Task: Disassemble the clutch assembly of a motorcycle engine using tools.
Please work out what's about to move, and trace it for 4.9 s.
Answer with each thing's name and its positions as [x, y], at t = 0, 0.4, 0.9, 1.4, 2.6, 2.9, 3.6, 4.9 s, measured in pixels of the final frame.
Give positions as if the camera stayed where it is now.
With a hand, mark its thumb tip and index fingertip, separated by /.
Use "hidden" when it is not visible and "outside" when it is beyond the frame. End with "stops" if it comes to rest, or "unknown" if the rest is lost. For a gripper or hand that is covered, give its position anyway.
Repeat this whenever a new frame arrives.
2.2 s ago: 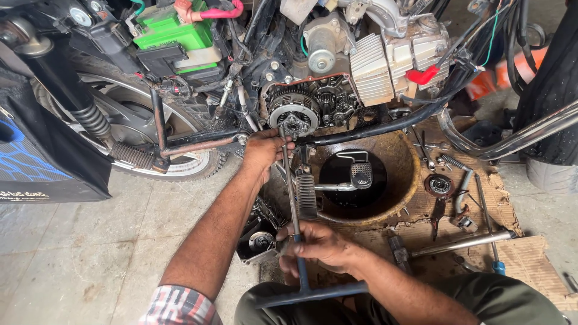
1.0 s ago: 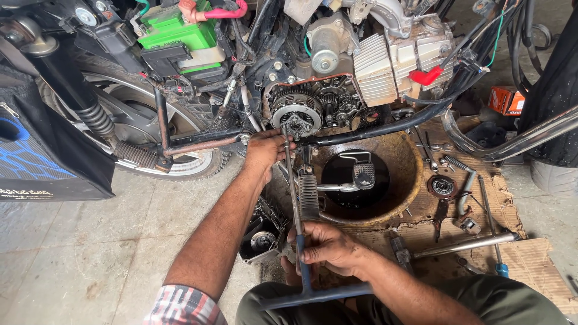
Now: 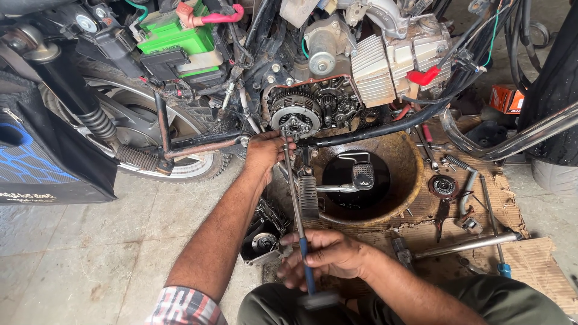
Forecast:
left hand: [283, 137]/[284, 132] [283, 124]/[288, 136] [279, 119]/[302, 141] [279, 119]/[307, 138] [280, 120]/[306, 139] stops
right hand: [306, 256]/[285, 245] [299, 263]/[294, 248] [312, 261]/[298, 247] [312, 255]/[293, 239] [316, 257]/[291, 236] [316, 251]/[291, 231] [311, 261]/[297, 248] [315, 260]/[297, 247]

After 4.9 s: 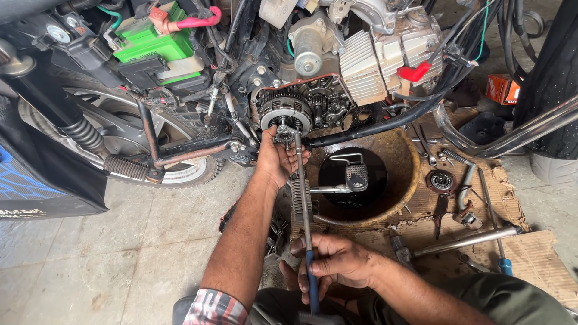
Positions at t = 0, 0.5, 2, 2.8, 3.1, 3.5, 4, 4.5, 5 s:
T-handle socket wrench with blue grip: [306, 227] [308, 229] [295, 262] [320, 244] [323, 247] [316, 256] [328, 253] stops
clutch coil spring: hidden hidden [288, 122] [279, 129] [242, 203] hidden hidden hidden hidden
left hand: [271, 125]/[298, 143] [272, 125]/[298, 142] [262, 215]/[246, 213] [285, 136]/[271, 134] [251, 201]/[240, 199] [255, 203]/[248, 204] [304, 135]/[289, 136] [255, 212]/[245, 208] [313, 128]/[298, 128]
right hand: [311, 264]/[293, 251] [306, 265]/[298, 256] [323, 322]/[294, 307] [334, 300]/[306, 275] [331, 292]/[304, 267] [324, 300]/[300, 277] [331, 303]/[309, 279] [329, 295]/[310, 271] [330, 297]/[313, 273]

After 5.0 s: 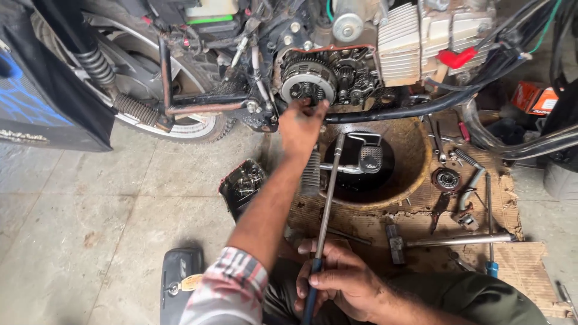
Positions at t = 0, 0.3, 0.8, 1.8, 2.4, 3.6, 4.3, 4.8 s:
T-handle socket wrench with blue grip: [323, 231] [330, 230] [325, 230] [330, 213] [527, 247] hidden hidden hidden
hammer with metal handle: [430, 242] [430, 242] [430, 242] [430, 242] [430, 242] [421, 236] [431, 226] [453, 210]
steel chisel: [349, 237] [349, 237] [349, 237] [349, 237] [349, 237] [367, 234] [327, 96] [319, 94]
left hand: [326, 105]/[311, 102] [315, 104]/[306, 105] [246, 189]/[235, 184] [251, 181]/[239, 185] [279, 194]/[271, 190] [370, 246]/[371, 232] [364, 97]/[349, 91] [352, 88]/[342, 93]
right hand: [317, 275]/[303, 250] [324, 270]/[308, 245] [319, 273]/[302, 247] [326, 267]/[308, 235] [557, 293]/[548, 272] [428, 243]/[426, 237] [452, 237]/[458, 234] unknown

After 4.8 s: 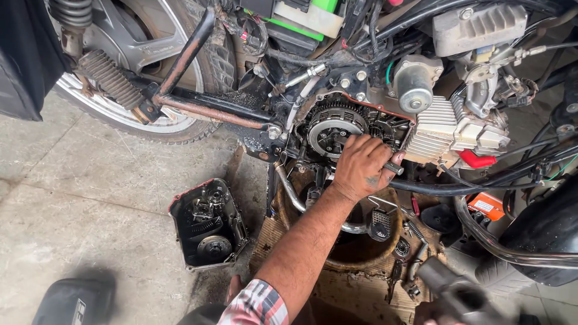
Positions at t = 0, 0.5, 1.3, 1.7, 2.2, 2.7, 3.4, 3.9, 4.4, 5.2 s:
hammer with metal handle: [447, 297] [515, 290] [431, 232] [442, 236] [534, 301] [542, 281] [541, 316] [436, 253] [416, 235] outside
steel chisel: [368, 153] [370, 156] [371, 153] [369, 154] [366, 153] [381, 182] [373, 165] [372, 164] [368, 162] [366, 161]
left hand: [400, 159]/[385, 159] [398, 155]/[385, 156] [395, 154]/[382, 155] [393, 152]/[380, 153] [386, 144]/[375, 149] [405, 180]/[390, 178] [392, 168]/[386, 171] [383, 168]/[383, 165] [379, 163]/[379, 159] [394, 157]/[379, 162]

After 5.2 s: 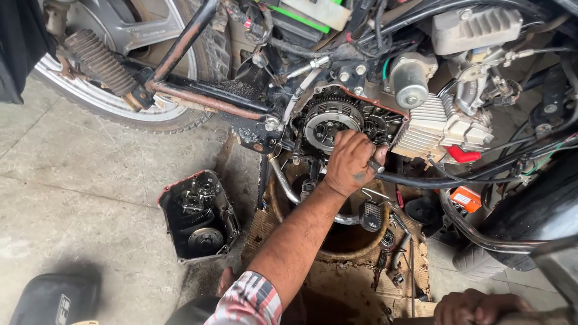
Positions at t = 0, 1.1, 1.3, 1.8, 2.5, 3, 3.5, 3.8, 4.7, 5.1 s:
hammer with metal handle: [542, 311] [455, 273] [464, 282] [395, 229] [377, 239] [443, 275] [389, 237] [457, 271] [394, 239] [440, 264]
steel chisel: [359, 152] [360, 163] [359, 163] [354, 157] [347, 159] [357, 158] [354, 162] [358, 172] [358, 167] [356, 160]
left hand: [385, 149]/[370, 154] [384, 161]/[369, 166] [385, 159]/[368, 167] [380, 156]/[368, 164] [369, 150]/[359, 161] [384, 161]/[369, 167] [374, 159]/[366, 163] [382, 163]/[367, 173] [377, 154]/[365, 167] [380, 160]/[367, 167]
right hand: outside/[566, 320] [461, 287]/[425, 289] [465, 294]/[427, 297] [406, 262]/[382, 267] [379, 246]/[363, 260] [450, 291]/[413, 295] [385, 248]/[365, 256] [461, 290]/[413, 279] [391, 247]/[368, 257] [447, 280]/[409, 283]

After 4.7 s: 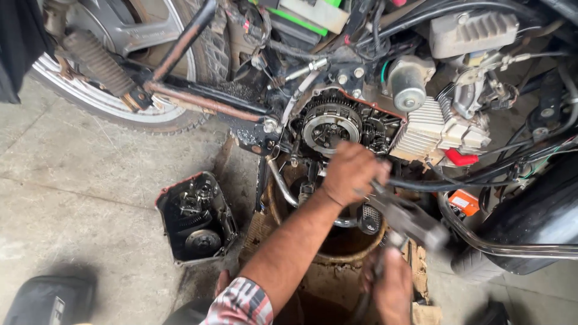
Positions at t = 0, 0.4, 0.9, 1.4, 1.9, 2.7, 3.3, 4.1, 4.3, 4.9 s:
hammer with metal handle: [396, 240] [443, 266] [451, 281] [450, 280] [403, 244] [436, 259] [429, 265] outside outside outside
steel chisel: [359, 168] [358, 161] [361, 168] [361, 167] [358, 167] [357, 167] [355, 161] [351, 159] [361, 184] [287, 282]
left hand: [379, 155]/[367, 168] [382, 160]/[368, 168] [372, 178]/[374, 173] [373, 181]/[376, 173] [375, 174]/[372, 171] [385, 177]/[374, 177] [379, 174]/[373, 175] [371, 155]/[361, 163] [381, 183]/[369, 184] [295, 292]/[295, 290]
right hand: [393, 248]/[370, 259] [450, 282]/[411, 285] [458, 294]/[413, 292] [450, 293]/[405, 288] [398, 250]/[372, 253] [442, 273]/[402, 274] [436, 279]/[397, 275] outside outside outside

